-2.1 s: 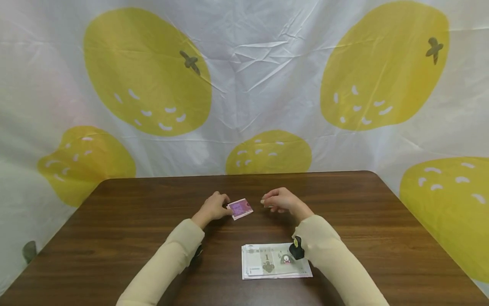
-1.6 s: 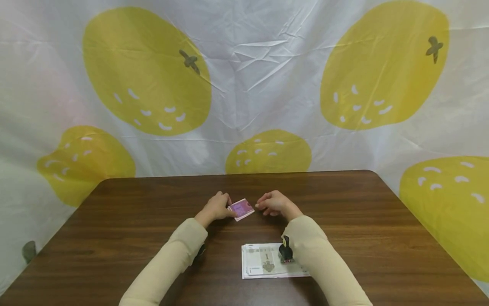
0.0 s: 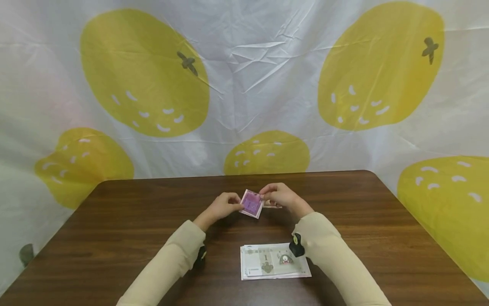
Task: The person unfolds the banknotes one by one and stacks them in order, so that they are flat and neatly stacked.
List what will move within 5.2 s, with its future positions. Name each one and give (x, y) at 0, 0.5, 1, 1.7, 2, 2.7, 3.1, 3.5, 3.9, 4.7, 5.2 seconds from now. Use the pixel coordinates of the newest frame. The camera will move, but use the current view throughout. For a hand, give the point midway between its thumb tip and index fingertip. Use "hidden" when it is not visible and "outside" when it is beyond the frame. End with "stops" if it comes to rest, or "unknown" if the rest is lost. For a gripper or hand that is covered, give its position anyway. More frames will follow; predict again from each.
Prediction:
purple banknote: (251, 204) (258, 193) (262, 193) (266, 200) (268, 201) (270, 205) (265, 201) (268, 210) (272, 222) (276, 252) (276, 258)
left hand: (245, 204) (253, 198) (258, 199) (259, 195) (261, 197) (261, 201) (258, 201) (257, 197) (259, 210) (260, 239) (260, 245)
right hand: (262, 194) (269, 190) (274, 194) (279, 197) (280, 197) (282, 197) (282, 199) (285, 201) (287, 207) (288, 232) (289, 238)

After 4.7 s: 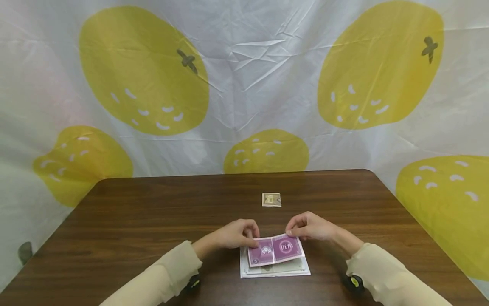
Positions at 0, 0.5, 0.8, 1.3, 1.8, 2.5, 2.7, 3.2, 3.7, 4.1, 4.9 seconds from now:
brown banknote: (271, 200) (271, 200) (271, 200) (271, 200) (271, 200) (271, 200) (271, 200) (272, 200) (271, 201) (272, 204) (271, 211)
left hand: (259, 237) (259, 242) (259, 244) (258, 246) (255, 231) (258, 200) (260, 197) (263, 199) (265, 201) stops
right hand: (287, 229) (288, 235) (288, 239) (290, 241) (291, 221) (288, 196) (287, 195) (281, 194) (280, 196) (282, 198) (278, 201)

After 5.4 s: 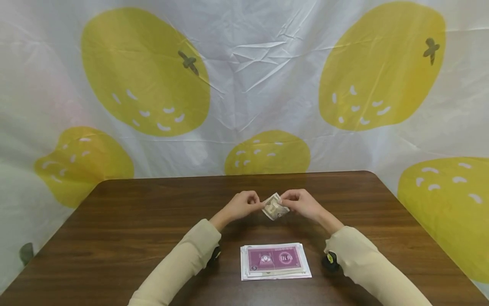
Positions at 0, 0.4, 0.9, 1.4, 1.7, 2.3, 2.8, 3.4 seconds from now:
brown banknote: (274, 207) (272, 201) (274, 197) (276, 201) (276, 203) (276, 212) (275, 229) (276, 250)
left hand: (263, 203) (263, 201) (266, 202) (260, 201) (258, 199) (258, 204) (257, 219) (255, 239)
right hand: (280, 199) (282, 196) (284, 196) (289, 195) (291, 192) (292, 202) (289, 216) (292, 235)

